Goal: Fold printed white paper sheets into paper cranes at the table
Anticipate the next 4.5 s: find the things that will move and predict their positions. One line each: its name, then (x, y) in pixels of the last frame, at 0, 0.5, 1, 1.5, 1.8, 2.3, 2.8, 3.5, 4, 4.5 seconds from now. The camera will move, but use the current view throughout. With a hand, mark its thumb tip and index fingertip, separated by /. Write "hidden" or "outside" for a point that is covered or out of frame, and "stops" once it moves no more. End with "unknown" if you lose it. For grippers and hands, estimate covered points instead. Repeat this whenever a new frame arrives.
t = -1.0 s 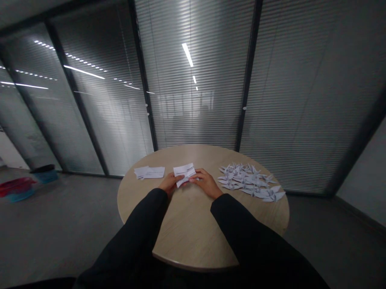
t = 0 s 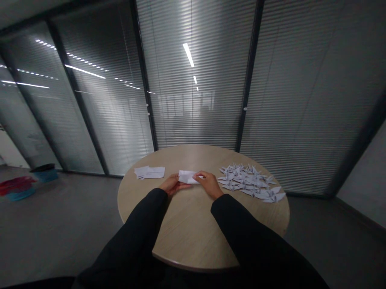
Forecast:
left hand: (185, 177)/(189, 175) (184, 169)/(190, 177) (192, 182)/(188, 177) (191, 180)/(188, 178) (191, 179)/(189, 178) (191, 179)/(189, 178) (190, 178)/(189, 178) (186, 174)/(185, 171) stops

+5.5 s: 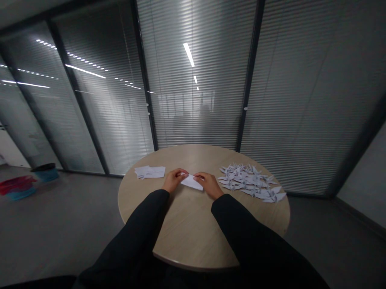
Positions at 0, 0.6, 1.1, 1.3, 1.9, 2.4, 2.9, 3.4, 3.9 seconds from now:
left hand: (189, 175)/(188, 175) (192, 180)/(187, 169) (188, 173)/(186, 175) (186, 171)/(185, 175) (185, 170)/(183, 175) (181, 167)/(182, 176) (191, 175)/(189, 179) (193, 178)/(191, 183) (194, 180)/(194, 189)

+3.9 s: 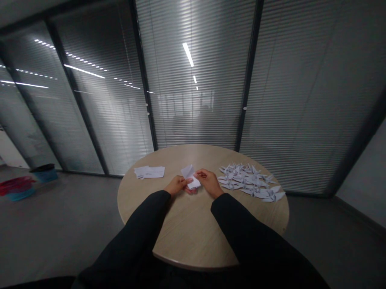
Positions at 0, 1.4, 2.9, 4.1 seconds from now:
left hand: (194, 180)/(194, 189) (196, 184)/(194, 192) (196, 183)/(195, 190) (189, 173)/(187, 178)

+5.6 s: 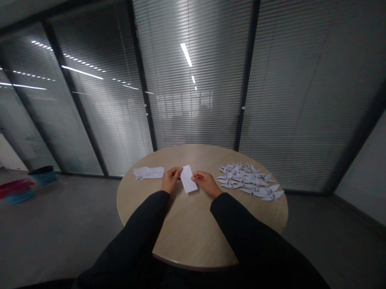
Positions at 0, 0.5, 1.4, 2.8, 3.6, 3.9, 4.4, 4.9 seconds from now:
printed white paper sheet: (188, 179) (188, 180) (189, 181) (185, 187) (189, 188) (192, 186) (198, 180) (197, 174)
left hand: (183, 169)/(184, 172) (179, 167)/(179, 176) (186, 172)/(183, 178) (187, 174)/(189, 176) (191, 178)/(190, 183) (192, 178)/(190, 184) (193, 179)/(191, 184) (191, 177)/(192, 180)
right hand: (191, 178)/(192, 179) (191, 179)/(191, 180) (191, 179)/(192, 179) (191, 178)/(193, 182) (193, 176)/(192, 177) (196, 173)/(196, 176) (204, 168)/(204, 171) (206, 165)/(205, 169)

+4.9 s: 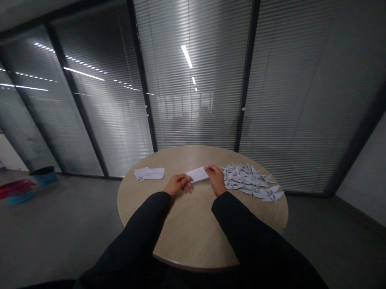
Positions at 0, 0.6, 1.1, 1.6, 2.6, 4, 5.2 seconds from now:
printed white paper sheet: (197, 174) (193, 172) (189, 175) (188, 176) (191, 177) (187, 172) (191, 175)
left hand: (191, 178)/(192, 181) (192, 185)/(192, 184) (193, 184)/(191, 169) (193, 183)/(190, 173) (191, 181)/(193, 176) (186, 177)/(188, 173) (187, 173)/(186, 163)
right hand: (205, 166)/(205, 169) (202, 168)/(201, 169) (196, 176)/(196, 177) (192, 177)/(195, 169) (195, 173)/(195, 172) (191, 181)/(190, 177) (195, 175)/(199, 165)

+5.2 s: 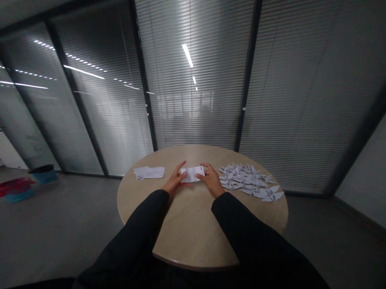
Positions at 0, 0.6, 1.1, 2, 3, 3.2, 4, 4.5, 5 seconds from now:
left hand: (187, 172)/(187, 163) (191, 180)/(188, 165) (191, 180)/(189, 167) (192, 180)/(189, 172) (190, 177)/(189, 175) (190, 176)/(190, 175) (193, 185)/(191, 173) stops
right hand: (195, 175)/(200, 165) (194, 175)/(197, 175) (194, 176)/(198, 174) (195, 175)/(197, 173) (195, 174)/(195, 175) stops

